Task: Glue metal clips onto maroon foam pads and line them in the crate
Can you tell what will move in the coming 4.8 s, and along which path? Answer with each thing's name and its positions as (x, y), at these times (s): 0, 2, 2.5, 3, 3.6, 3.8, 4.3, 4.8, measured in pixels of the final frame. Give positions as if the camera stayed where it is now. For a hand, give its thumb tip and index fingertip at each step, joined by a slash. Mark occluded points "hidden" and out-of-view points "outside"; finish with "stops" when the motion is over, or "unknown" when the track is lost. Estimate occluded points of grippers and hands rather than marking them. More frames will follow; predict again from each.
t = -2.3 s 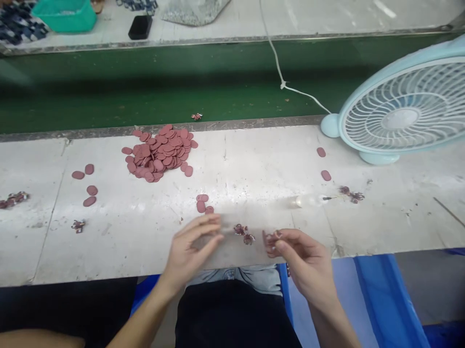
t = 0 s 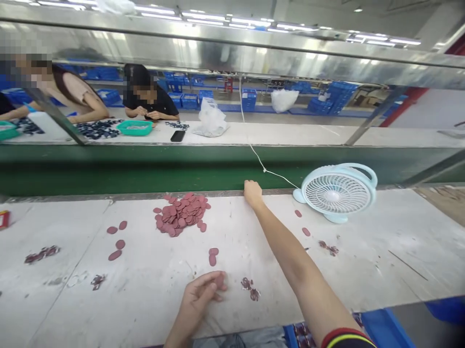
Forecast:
maroon oval foam pad: (219, 281) (245, 296) (245, 297) (244, 297) (221, 289) (221, 291) (233, 296) (240, 300)
metal clip: (254, 294) (254, 294) (254, 294) (254, 294) (254, 294) (253, 290) (256, 310) (247, 303)
translucent glue bottle: hidden hidden (301, 316) (301, 310) (292, 256) stops
left hand: (218, 280)/(221, 273) (248, 305)/(250, 292) (247, 305)/(249, 290) (246, 304)/(249, 291) (219, 296)/(222, 284) (218, 296)/(221, 285) (234, 304)/(235, 292) (241, 312)/(238, 297)

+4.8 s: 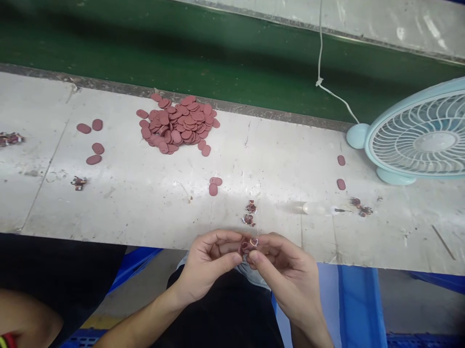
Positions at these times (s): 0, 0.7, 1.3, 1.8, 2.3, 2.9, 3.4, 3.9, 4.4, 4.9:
maroon oval foam pad: (246, 249) (248, 251) (264, 240) (357, 280) (328, 277) (330, 275) (322, 266) stops
maroon oval foam pad: (213, 189) (213, 189) (213, 189) (219, 198) (227, 208) (216, 205) (240, 230) (261, 247) stops
metal clip: (250, 246) (252, 247) (269, 235) (360, 278) (330, 276) (331, 274) (322, 266) stops
translucent glue bottle: (316, 208) (316, 208) (316, 208) (316, 208) (316, 208) (316, 208) (316, 208) (335, 262) (332, 258) (315, 261)
left hand: (242, 256)/(241, 240) (245, 258)/(246, 259) (248, 241)/(250, 232) (217, 200)/(221, 192) (228, 207)/(231, 204) (216, 204)/(218, 199) (240, 231)/(238, 218) (257, 248)/(261, 231) (264, 262)/(263, 234) (257, 247)/(260, 233)
right hand: (252, 256)/(253, 243) (254, 257)/(253, 245) (273, 241)/(274, 230) (363, 283)/(363, 279) (334, 269)/(336, 267) (342, 267)/(342, 265) (357, 234)/(317, 218) (350, 263)/(330, 244) (335, 255)/(320, 241) (301, 258)/(306, 243)

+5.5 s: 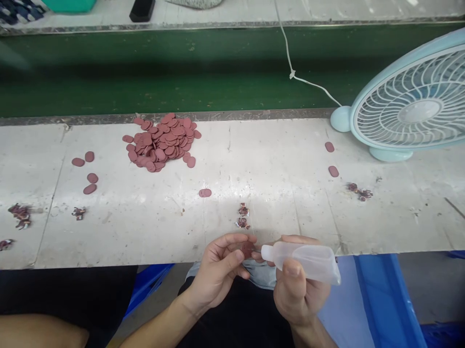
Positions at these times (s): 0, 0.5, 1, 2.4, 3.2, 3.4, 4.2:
maroon oval foam pad: (247, 249) (246, 250) (244, 250) (212, 240) (229, 248) (231, 248) (235, 249)
metal clip: (242, 222) (242, 222) (242, 222) (248, 234) (234, 245) (236, 244) (240, 243)
left hand: (244, 251)/(248, 239) (243, 250)/(246, 237) (242, 251)/(244, 239) (206, 240)/(210, 231) (224, 253)/(224, 242) (226, 254)/(226, 248) (230, 251)/(232, 254)

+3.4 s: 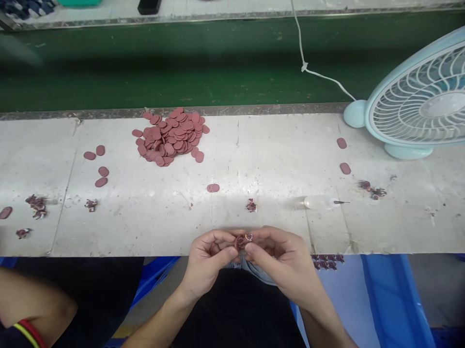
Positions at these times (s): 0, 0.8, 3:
maroon oval foam pad: (241, 243) (246, 243) (381, 263)
maroon oval foam pad: (213, 188) (213, 188) (196, 206)
metal clip: (246, 239) (250, 238) (385, 263)
left hand: (236, 248)/(236, 242) (241, 246)/(242, 248) (199, 212)/(198, 200)
right hand: (247, 245)/(242, 241) (250, 245)/(249, 241) (394, 259)/(384, 257)

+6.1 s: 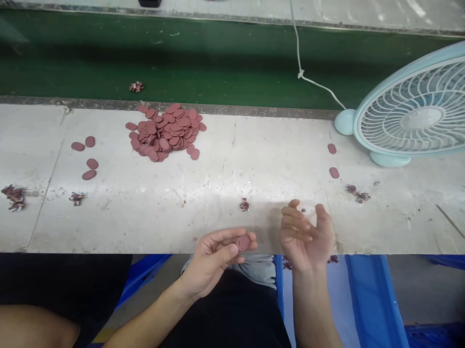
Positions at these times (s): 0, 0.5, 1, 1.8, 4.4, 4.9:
maroon oval foam pad: (242, 243) (223, 232) (232, 237) (239, 241) hidden hidden
metal clip: (245, 205) (247, 205) (242, 236) (244, 237) hidden hidden
small bunch of metal clips: (137, 87) (137, 87) (137, 87) (137, 87) (137, 87) (254, 77)
left hand: (239, 244)/(245, 231) (221, 234)/(226, 222) (229, 243)/(233, 227) (235, 247)/(235, 249) (217, 229)/(225, 228) (206, 230)/(220, 228)
right hand: (320, 204)/(301, 203) (245, 209)/(247, 203) (242, 244)/(238, 237) (242, 247)/(238, 239) (211, 115)/(216, 107) (247, 86)/(253, 80)

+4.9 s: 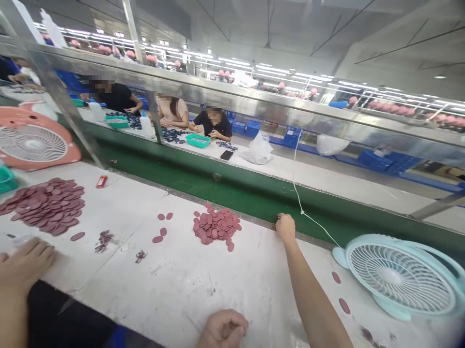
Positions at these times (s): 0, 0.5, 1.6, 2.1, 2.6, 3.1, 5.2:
small bunch of metal clips: (280, 217) hidden (275, 321) stops
heap of maroon foam pads: (217, 225) (217, 225) (226, 240) (226, 234) stops
maroon oval foam pad: hidden hidden hidden hidden (251, 290) (251, 287) (268, 327)
left hand: (246, 326)/(251, 331) (227, 237)/(227, 226) (245, 287)/(250, 257) (242, 251)/(244, 235) (245, 313)/(257, 295) (249, 290)/(255, 286) (265, 329)/(268, 318)
right hand: (273, 215)/(276, 212) (265, 284)/(257, 277) (274, 342)/(271, 315) (273, 343)/(271, 316) outside/(298, 337) (336, 329)/(327, 321) unknown

